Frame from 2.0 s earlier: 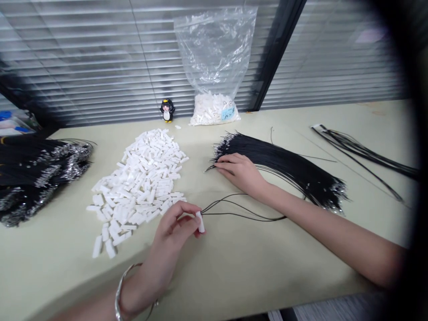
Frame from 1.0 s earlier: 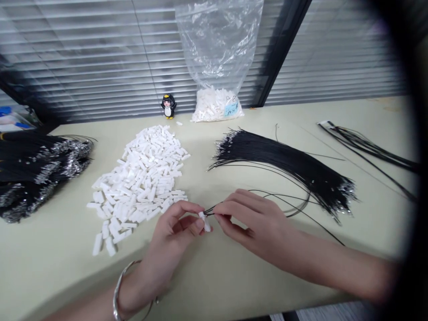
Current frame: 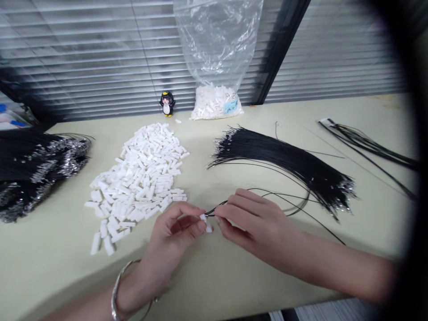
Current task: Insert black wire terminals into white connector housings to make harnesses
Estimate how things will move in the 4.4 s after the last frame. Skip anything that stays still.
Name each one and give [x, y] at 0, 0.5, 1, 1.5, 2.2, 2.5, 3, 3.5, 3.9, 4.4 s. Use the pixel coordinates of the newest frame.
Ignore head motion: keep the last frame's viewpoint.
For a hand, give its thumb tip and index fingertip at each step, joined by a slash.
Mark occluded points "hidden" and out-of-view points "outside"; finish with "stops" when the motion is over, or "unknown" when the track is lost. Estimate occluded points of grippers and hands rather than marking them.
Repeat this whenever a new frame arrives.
pair of black wires: hidden hidden hidden [276, 170] [293, 183] [278, 206] [282, 205] [282, 204] [282, 204] [277, 203]
right hand: [223, 221]/[222, 222] [224, 226]/[218, 227] [229, 166]/[222, 162] [225, 164]/[220, 162] [237, 170]/[234, 164] [221, 224]/[216, 224] [227, 218]/[227, 224] [226, 219]/[229, 227] [229, 219]/[220, 220] [234, 222]/[224, 228]

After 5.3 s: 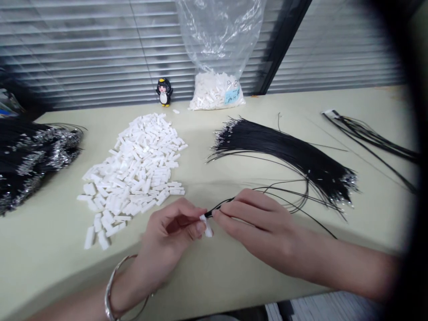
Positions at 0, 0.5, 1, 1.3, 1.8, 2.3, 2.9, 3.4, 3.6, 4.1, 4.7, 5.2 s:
white connector housing with black wires: [206, 226] [202, 215] [204, 217] [205, 220] [204, 220] [200, 217] [202, 226] [204, 229] [205, 227] [207, 231] [203, 225] [203, 227]
small bunch of black wires: hidden hidden hidden hidden [275, 161] [282, 190] [266, 197] [267, 202] [269, 202] [267, 203] [266, 208] [264, 200]
left hand: [205, 225]/[204, 218] [204, 222]/[203, 214] [204, 214]/[202, 208] [207, 218]/[204, 211] [205, 218]/[203, 210] [199, 217]/[197, 205] [200, 224]/[201, 211] [202, 225]/[202, 215] [204, 226]/[203, 215] [209, 229]/[206, 216] [203, 222]/[202, 211] [201, 225]/[201, 213]
right hand: [233, 222]/[222, 226] [221, 230]/[205, 224] [237, 206]/[211, 162] [219, 156]/[212, 152] [211, 152]/[213, 155] [245, 212]/[226, 208] [231, 238]/[226, 235] [253, 260]/[231, 248] [247, 264]/[228, 248] [234, 267]/[220, 248] [243, 248]/[227, 254] [231, 237]/[229, 239]

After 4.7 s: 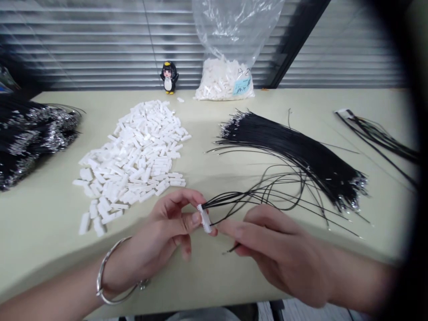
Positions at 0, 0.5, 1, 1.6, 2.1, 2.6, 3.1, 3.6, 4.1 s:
white connector housing with black wires: [204, 218] [204, 221] [205, 220] [203, 211] [196, 205] [190, 200] [189, 198] [189, 198] [195, 199]
small bunch of black wires: [274, 205] [274, 197] [274, 198] [271, 188] [266, 183] stops
left hand: [204, 215]/[203, 204] [202, 219]/[202, 206] [206, 217]/[203, 206] [204, 207]/[195, 198] [196, 200]/[190, 192] [191, 197]/[185, 189] [189, 194]/[184, 187] [188, 195]/[183, 188] [193, 198]/[185, 193]
right hand: [247, 246]/[228, 250] [233, 233]/[231, 236] [249, 246]/[240, 240] [235, 231]/[221, 218] [270, 209]/[252, 201] [242, 197]/[240, 194] [236, 194]/[235, 189] [239, 185]/[236, 181] [276, 206]/[266, 216]

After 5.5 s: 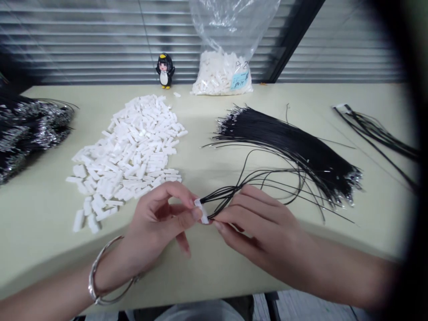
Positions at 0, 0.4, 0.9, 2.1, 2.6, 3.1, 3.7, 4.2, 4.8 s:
white connector housing with black wires: [201, 211] [201, 210] [195, 198] [203, 212] [204, 214] [204, 218] [200, 214] [201, 218] [203, 219]
small bunch of black wires: [271, 185] [272, 184] [263, 178] [272, 185] [272, 186] stops
left hand: [197, 214]/[190, 209] [199, 210]/[184, 208] [194, 196]/[179, 197] [199, 213]/[184, 213] [200, 215]/[185, 214] [205, 216]/[189, 211] [203, 213]/[187, 207] [204, 215]/[189, 207] [204, 217]/[188, 208]
right hand: [222, 227]/[220, 228] [220, 221]/[219, 225] [249, 228]/[237, 227] [228, 225]/[221, 224] [237, 235]/[223, 230] [235, 213]/[218, 223] [232, 218]/[226, 219] [235, 218]/[222, 221] [235, 224]/[223, 227]

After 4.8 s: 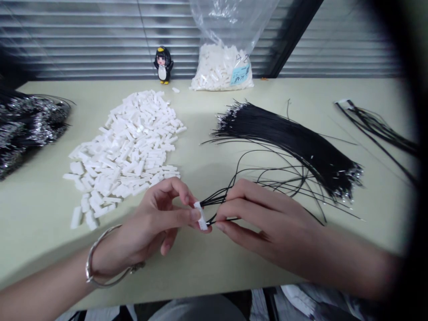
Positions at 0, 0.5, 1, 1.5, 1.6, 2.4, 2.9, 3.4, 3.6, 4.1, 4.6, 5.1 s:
white connector housing with black wires: [201, 216] [201, 209] [203, 212] [202, 211] [203, 211] [198, 207] [198, 216] [197, 216] [197, 216] [202, 217] stops
black wire with metal terminals: hidden hidden [269, 149] [268, 150] [268, 151] [278, 193] [273, 193] [272, 194] [272, 195] [273, 195] hidden hidden
left hand: [202, 214]/[186, 205] [204, 210]/[184, 204] [207, 210]/[189, 206] [206, 210]/[188, 206] [207, 210]/[189, 205] [199, 207]/[182, 201] [194, 213]/[180, 207] [195, 213]/[179, 207] [196, 213]/[178, 209] [198, 216]/[180, 214] [206, 215]/[187, 210] [205, 213]/[186, 209]
right hand: [233, 221]/[221, 224] [224, 216]/[217, 215] [208, 144]/[209, 144] [208, 142]/[208, 140] [207, 144]/[209, 144] [230, 226]/[224, 224] [234, 225]/[232, 228] [237, 229]/[228, 227] [234, 230]/[228, 228] [236, 234]/[228, 229] [235, 171]/[233, 175] [221, 145]/[223, 148]

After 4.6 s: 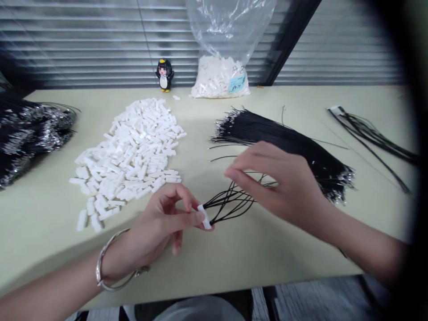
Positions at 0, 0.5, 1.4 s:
black wire with metal terminals: [271, 161] [275, 162] [273, 190]
right hand: [232, 175]/[230, 178] [219, 150]/[221, 153] [233, 230]/[228, 228]

